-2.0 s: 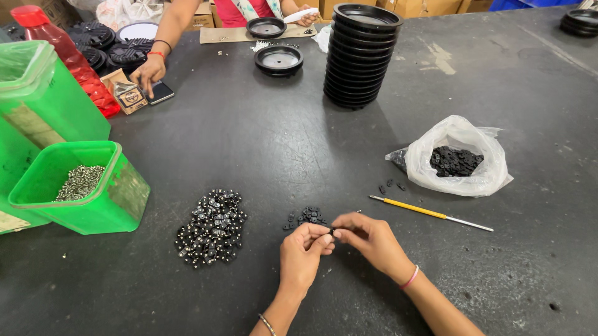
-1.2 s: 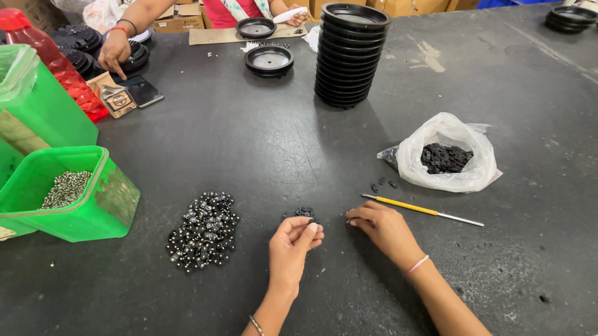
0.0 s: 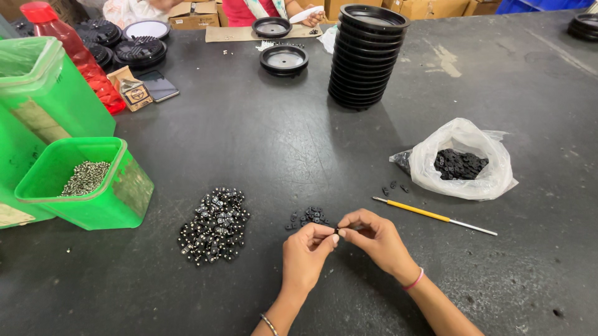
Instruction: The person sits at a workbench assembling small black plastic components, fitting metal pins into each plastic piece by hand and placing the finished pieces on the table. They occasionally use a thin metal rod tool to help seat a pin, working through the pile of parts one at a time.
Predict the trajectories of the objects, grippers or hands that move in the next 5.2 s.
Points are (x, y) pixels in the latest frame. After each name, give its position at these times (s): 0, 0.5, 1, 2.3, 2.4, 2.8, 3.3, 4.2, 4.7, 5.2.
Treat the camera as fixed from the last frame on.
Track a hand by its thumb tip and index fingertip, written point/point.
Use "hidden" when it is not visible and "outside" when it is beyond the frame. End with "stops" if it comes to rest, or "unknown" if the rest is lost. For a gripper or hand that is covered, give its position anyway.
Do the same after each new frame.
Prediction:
small black plastic piece: (336, 231) (339, 233) (339, 234) (320, 225) (283, 214) hidden hidden hidden hidden hidden
small black plastic piece: hidden hidden hidden hidden hidden hidden (309, 221) (329, 229) (332, 231) (327, 222)
small metal pin: hidden hidden hidden hidden hidden (357, 215) (357, 215) (332, 227) hidden hidden
left hand: (335, 236)/(334, 234) (337, 238)/(336, 236) (337, 240)/(336, 237) (312, 227)/(311, 222) (275, 218)/(273, 213) (281, 223)/(280, 216) (305, 225)/(305, 219) (328, 234)/(327, 231) (330, 236)/(331, 232) (326, 229)/(323, 225)
right hand: (344, 233)/(341, 227) (347, 236)/(341, 231) (345, 235)/(342, 232) (338, 226)/(335, 219) (355, 217)/(350, 207) (372, 208)/(370, 203) (364, 215)/(362, 210) (337, 233)/(337, 227) (340, 234)/(337, 228) (366, 213)/(362, 200)

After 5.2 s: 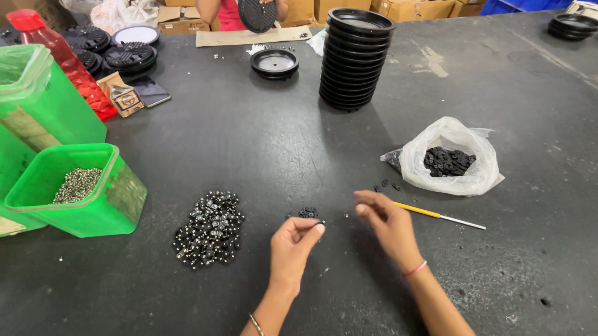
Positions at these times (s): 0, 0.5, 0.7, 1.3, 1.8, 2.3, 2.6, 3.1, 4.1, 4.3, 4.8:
small black plastic piece: (321, 222) (315, 223) (315, 220) (325, 227) (328, 229) (305, 222) hidden hidden hidden hidden hidden
small metal pin: (346, 216) (345, 216) (344, 217) (328, 225) hidden hidden hidden hidden hidden hidden hidden
left hand: (320, 229)/(318, 225) (311, 224)/(310, 222) (315, 227)/(316, 220) (324, 233)/(323, 228) (327, 235)/(326, 232) (299, 225)/(297, 219) (224, 218)/(222, 206) (297, 228)/(301, 223) (323, 235)/(322, 228) (325, 234)/(322, 228) (328, 236)/(325, 231)
right hand: (359, 212)/(356, 199) (352, 221)/(348, 212) (351, 217)/(347, 213) (336, 231)/(334, 226) (335, 232)/(331, 222) (338, 230)/(333, 212) (371, 202)/(365, 196) (368, 208)/(364, 203) (346, 231)/(345, 226) (338, 235)/(337, 230) (339, 236)/(337, 230)

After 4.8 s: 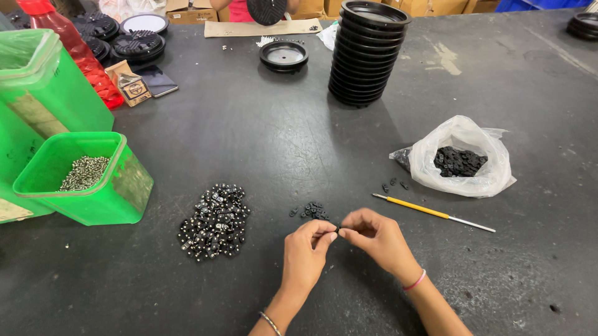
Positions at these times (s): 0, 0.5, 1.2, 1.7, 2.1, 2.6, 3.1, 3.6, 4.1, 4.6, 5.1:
small black plastic piece: (337, 230) (335, 226) (271, 202) hidden hidden hidden hidden hidden hidden hidden hidden
small black plastic piece: hidden hidden hidden (284, 237) (284, 237) (284, 237) (284, 237) (284, 237) (307, 234) (327, 231) (331, 233)
bunch of small metal pins: hidden hidden hidden hidden hidden (87, 157) (309, 200) (349, 227) (348, 221) stops
left hand: (333, 233)/(331, 228) (333, 230)/(334, 222) (268, 204)/(267, 199) (252, 192)/(256, 190) (124, 162)/(110, 155) (97, 147)/(90, 140) (306, 202)/(308, 196) (337, 224)/(351, 216) (282, 234)/(279, 229) (324, 235)/(325, 225) (330, 236)/(331, 228)
right hand: (344, 233)/(342, 227) (344, 228)/(338, 224) (351, 225)/(349, 218) (352, 218)/(349, 213) (349, 218)/(346, 213) (346, 220)/(343, 214) (357, 210)/(354, 205) (358, 212)/(357, 205) (368, 213)/(366, 205) (365, 237)/(362, 227) (359, 235)/(361, 231)

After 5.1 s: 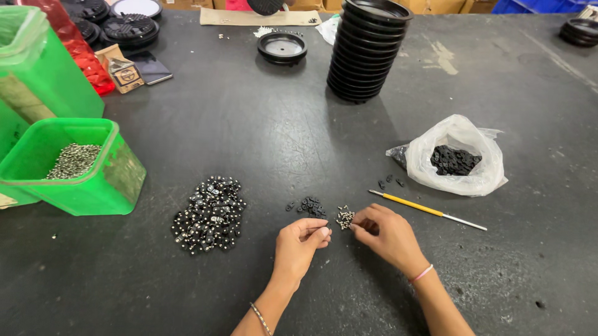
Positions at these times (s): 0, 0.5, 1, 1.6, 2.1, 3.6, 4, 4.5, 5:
small black plastic piece: hidden hidden hidden hidden hidden (333, 230) (318, 213) (323, 221) (328, 224)
left hand: (325, 230)/(326, 222) (330, 233)/(329, 229) (322, 230)/(324, 224) (304, 224)/(297, 219) (299, 228)/(293, 228) (330, 233)/(330, 229) (314, 215)/(315, 213) (320, 226)/(323, 217) (325, 228)/(325, 223)
right hand: (354, 229)/(356, 225) (342, 232)/(341, 226) (338, 231)/(337, 223) (364, 210)/(361, 204) (361, 221)/(361, 215) (341, 229)/(336, 224) (357, 215)/(353, 208) (351, 230)/(350, 224) (345, 226)/(341, 220)

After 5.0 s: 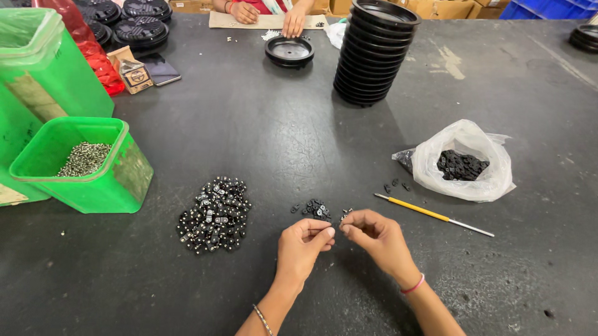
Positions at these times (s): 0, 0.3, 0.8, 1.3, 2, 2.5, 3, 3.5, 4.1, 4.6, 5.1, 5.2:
small black plastic piece: (294, 209) (294, 209) (294, 209) (294, 209) (305, 212) (313, 215) (328, 222) (330, 223) (328, 216) (316, 211) (320, 215) (320, 216)
left hand: (330, 231)/(330, 226) (334, 232)/(333, 227) (335, 235)/(334, 231) (241, 205)/(242, 199) (293, 215)/(290, 211) (313, 220)/(313, 211) (325, 227)/(322, 220) (327, 227)/(326, 222) (325, 223)/(325, 217) (316, 215)/(317, 210) (320, 221)/(321, 214) (320, 221)/(321, 214)
right hand: (350, 229)/(346, 224) (345, 233)/(343, 226) (344, 232)/(339, 224) (369, 211)/(363, 205) (364, 210)/(361, 203) (353, 207)/(353, 204) (336, 225)/(340, 218) (335, 225)/(338, 218) (346, 213)/(341, 206) (341, 226)/(345, 218) stops

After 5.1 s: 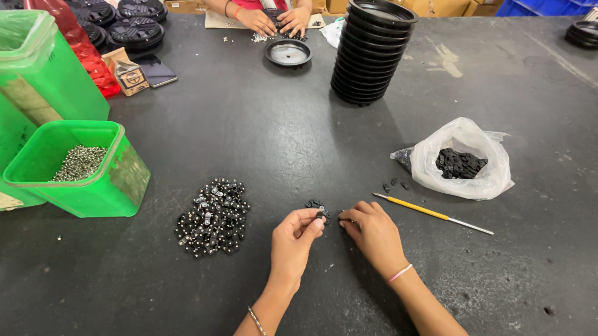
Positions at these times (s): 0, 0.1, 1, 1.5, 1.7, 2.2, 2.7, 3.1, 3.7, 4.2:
small black plastic piece: (320, 216) (320, 216) (327, 220) (329, 222) (330, 222) (328, 223) (330, 225) (331, 228) hidden hidden
left hand: (320, 222)/(321, 215) (320, 221)/(321, 214) (327, 227)/(325, 222) (329, 228)/(328, 223) (330, 230)/(329, 225) (329, 231)/(328, 228) (331, 231)/(330, 229) (331, 232)/(328, 230) (224, 209)/(226, 196) (300, 213)/(301, 210)
right hand: (343, 225)/(342, 218) (344, 226)/(343, 218) (334, 223)/(335, 217) (337, 223)/(336, 212) (337, 224)/(335, 218) (335, 226)/(332, 221) (336, 225)/(336, 224) (335, 227)/(338, 227) (369, 196)/(361, 193) (365, 199)/(361, 196)

